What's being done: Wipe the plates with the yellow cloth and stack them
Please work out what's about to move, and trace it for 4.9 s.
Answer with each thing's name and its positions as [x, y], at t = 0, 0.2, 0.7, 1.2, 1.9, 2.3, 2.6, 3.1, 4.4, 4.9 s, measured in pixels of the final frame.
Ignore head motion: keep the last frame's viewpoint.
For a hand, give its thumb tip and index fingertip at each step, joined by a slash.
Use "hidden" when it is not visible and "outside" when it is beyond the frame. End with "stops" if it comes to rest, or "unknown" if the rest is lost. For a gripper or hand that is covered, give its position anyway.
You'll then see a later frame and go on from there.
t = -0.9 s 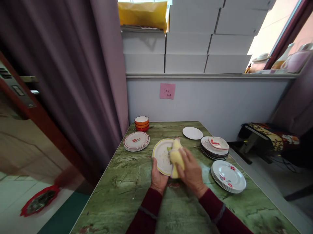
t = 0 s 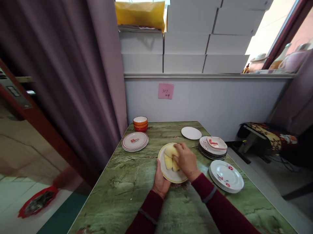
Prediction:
yellow cloth: [171, 157] [166, 156] [164, 165] [164, 161] [161, 166] [174, 155] [169, 157] [171, 156] [177, 169] [166, 167]
right hand: [175, 157]/[172, 150] [167, 166]/[164, 156] [167, 173]/[166, 161] [165, 169]/[163, 151] [165, 177]/[160, 158] [175, 151]/[174, 149] [176, 153]/[177, 147] [182, 159]/[178, 145] [173, 162]/[175, 157] [172, 158]/[175, 149]

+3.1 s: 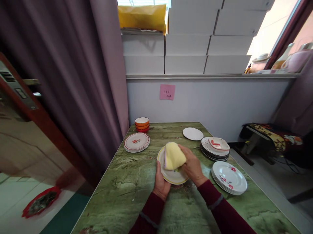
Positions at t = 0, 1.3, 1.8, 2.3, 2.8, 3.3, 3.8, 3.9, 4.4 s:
yellow-rimmed floral plate: [173, 164] [171, 163] [172, 165] [171, 162] [171, 163] [173, 165] [168, 161] stops
yellow cloth: [174, 156] [179, 169] [168, 167] [170, 161] [173, 162] [171, 156] [167, 161] [166, 164] [173, 149]
right hand: [185, 159]/[180, 145] [176, 162]/[177, 157] [174, 158]/[178, 149] [172, 165]/[178, 150] [178, 164]/[175, 156] [178, 162]/[172, 153] [168, 172]/[170, 160] [166, 174]/[168, 162] [177, 157]/[172, 144]

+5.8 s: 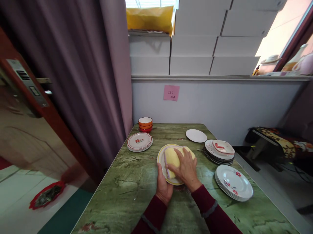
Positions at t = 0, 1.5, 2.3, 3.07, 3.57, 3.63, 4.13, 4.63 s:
yellow-rimmed floral plate: [173, 164] [166, 166] [172, 169] [173, 149] [178, 158] [180, 162] [179, 169] [170, 154]
yellow cloth: [175, 160] [202, 149] [191, 160] [190, 156] [195, 150] [195, 150] [191, 149] [189, 159]
left hand: [160, 163]/[171, 156] [157, 165]/[159, 157] [164, 162]/[166, 155] [161, 153]/[164, 145] [163, 159]/[165, 154] [162, 158]/[164, 154] [165, 156]/[168, 156] [158, 161]/[161, 155]
right hand: [168, 166]/[175, 150] [200, 153]/[206, 142] [189, 161]/[187, 152] [185, 155]/[186, 149] [191, 155]/[190, 149] [193, 156]/[189, 149] [190, 156]/[184, 149] [182, 160]/[185, 154]

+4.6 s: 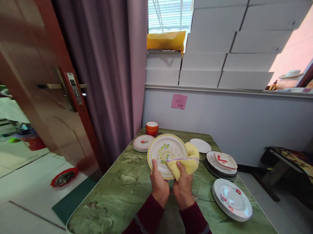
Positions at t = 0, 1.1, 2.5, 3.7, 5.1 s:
yellow-rimmed floral plate: [167, 156] [159, 156] [165, 168] [167, 167] [161, 167]
yellow cloth: [184, 163] [196, 162] [185, 161] [170, 160] hidden
left hand: [156, 160]/[160, 156] [147, 152]/[153, 148] [155, 159]/[158, 156] [158, 160]/[163, 157] [152, 158]/[154, 152]
right hand: [177, 162]/[182, 158] [193, 161]/[207, 155] [183, 160]/[195, 153] [167, 166]/[175, 152] unknown

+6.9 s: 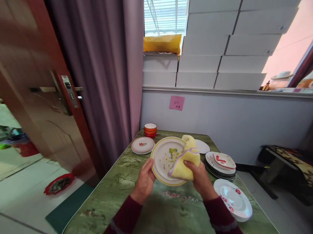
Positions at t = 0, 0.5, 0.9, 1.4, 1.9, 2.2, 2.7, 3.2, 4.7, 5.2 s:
yellow-rimmed floral plate: [170, 161] [171, 172] [168, 155] [172, 161] [162, 164] [162, 159] [172, 171] [163, 177] [168, 141] [161, 136]
yellow cloth: [186, 161] [183, 159] [183, 159] [186, 160] [190, 154] [183, 169] [172, 168] [190, 169] [163, 145] [172, 139]
left hand: [156, 159]/[157, 154] [164, 158]/[166, 156] unknown
right hand: [184, 162]/[184, 156] [182, 163]/[178, 155] [181, 158]/[183, 154] [184, 160]/[185, 156] [188, 155]/[194, 147] [185, 170]/[182, 160] [177, 175]/[172, 156] [188, 170]/[180, 159] [164, 152]/[170, 138] [172, 146]/[169, 138]

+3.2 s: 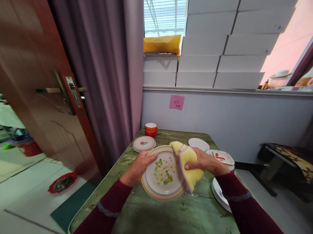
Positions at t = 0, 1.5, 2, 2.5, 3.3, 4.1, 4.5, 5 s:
yellow-rimmed floral plate: [164, 172] [168, 139] [161, 134] [172, 142] [167, 142] [169, 145] [167, 148] [168, 149]
yellow cloth: [189, 164] [163, 143] [172, 137] [178, 145] [161, 146] [166, 138] [172, 137] [171, 140]
left hand: [160, 156]/[162, 152] [154, 138]/[164, 134] [146, 132]/[155, 127] [158, 135]/[168, 132] [151, 139]/[163, 136] [154, 139]/[164, 136] stops
right hand: [187, 165]/[179, 155] [164, 149]/[169, 136] [172, 144]/[169, 136] [174, 139]/[177, 136] [161, 152]/[161, 143] [166, 145]/[163, 135] [173, 136]/[174, 129] [178, 136]/[179, 130]

